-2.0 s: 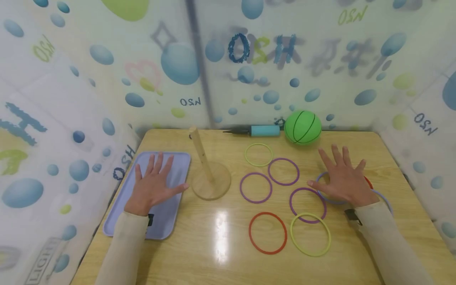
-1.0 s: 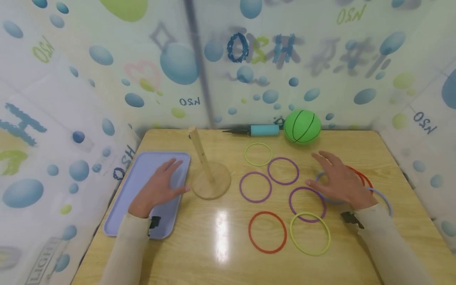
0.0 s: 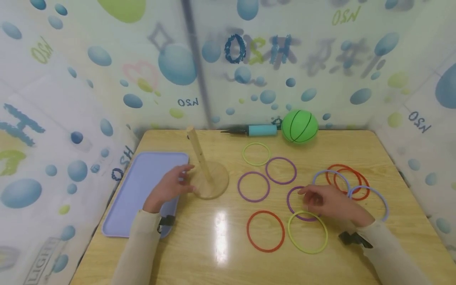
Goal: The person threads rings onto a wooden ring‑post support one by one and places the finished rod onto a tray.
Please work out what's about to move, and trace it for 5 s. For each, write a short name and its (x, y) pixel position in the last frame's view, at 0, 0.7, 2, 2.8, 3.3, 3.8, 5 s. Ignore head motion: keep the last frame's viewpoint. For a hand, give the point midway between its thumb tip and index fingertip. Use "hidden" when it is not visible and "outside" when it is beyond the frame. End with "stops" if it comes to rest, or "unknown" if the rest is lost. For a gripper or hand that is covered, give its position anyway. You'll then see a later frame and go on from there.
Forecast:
yellow-green plastic ring: (308, 232) (306, 232) (260, 174) (219, 146) (210, 145) (217, 160) (225, 177)
left hand: (191, 177) (194, 180) (199, 182) stops
right hand: (300, 202) (299, 214) (270, 164) (234, 140) (223, 139) (228, 153) (234, 172)

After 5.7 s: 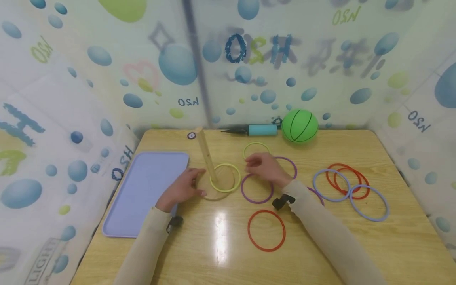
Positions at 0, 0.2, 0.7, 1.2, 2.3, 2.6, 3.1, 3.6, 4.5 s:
purple plastic ring: (257, 188) (257, 188) (258, 190) (255, 189) (244, 170) (241, 162) (235, 148) (222, 136) (215, 148)
right hand: (242, 165) (245, 167) (247, 174) (249, 173) (251, 161) (251, 153) (249, 142) (239, 131) (226, 142)

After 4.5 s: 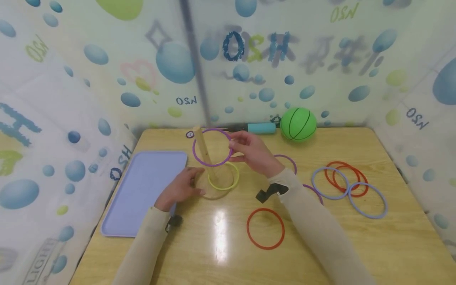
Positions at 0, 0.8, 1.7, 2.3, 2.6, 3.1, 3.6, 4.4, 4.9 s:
purple plastic ring: (213, 147) (220, 166) (223, 174) stops
red plastic ring: (265, 229) (265, 229) (265, 229) (265, 229) (265, 229) (265, 229) (265, 229) (264, 225) (256, 215)
right hand: (224, 141) (229, 160) (233, 169) (234, 169) (238, 170) (246, 181) (251, 199) (256, 207) (256, 198)

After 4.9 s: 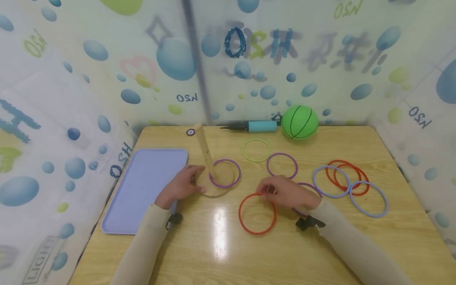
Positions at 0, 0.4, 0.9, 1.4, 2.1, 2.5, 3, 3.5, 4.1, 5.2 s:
red plastic ring: (257, 214) (249, 197) (232, 167) (214, 134) (217, 147) (220, 160) (222, 170) (225, 171) stops
right hand: (257, 196) (254, 181) (243, 154) (229, 128) (229, 141) (229, 154) (230, 163) (232, 165) (241, 156) (258, 143)

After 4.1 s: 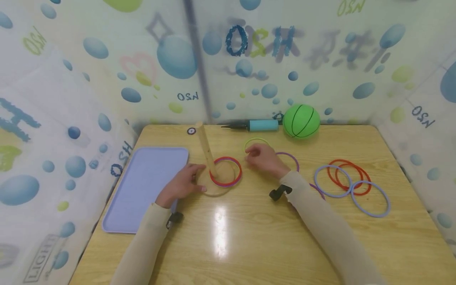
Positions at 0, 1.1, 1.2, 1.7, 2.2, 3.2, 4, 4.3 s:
yellow-green plastic ring: (257, 150) (256, 152) (255, 152) (254, 156) (251, 150) (242, 140) (217, 125) (208, 131)
right hand: (242, 156) (259, 142) (259, 143) (261, 145) (259, 143) (256, 131) (230, 122) (222, 126)

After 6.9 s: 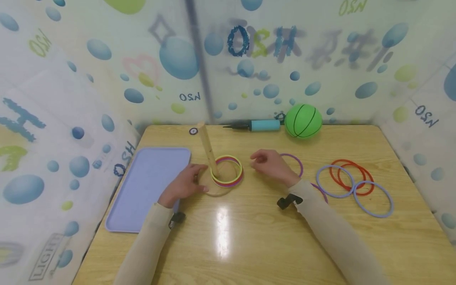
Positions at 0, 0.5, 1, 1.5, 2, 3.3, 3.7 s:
purple plastic ring: (287, 167) (287, 167) (287, 167) (285, 170) (281, 166) (261, 140) (246, 129)
right hand: (248, 162) (275, 158) (288, 154) (289, 158) (287, 157) (273, 133) (260, 124)

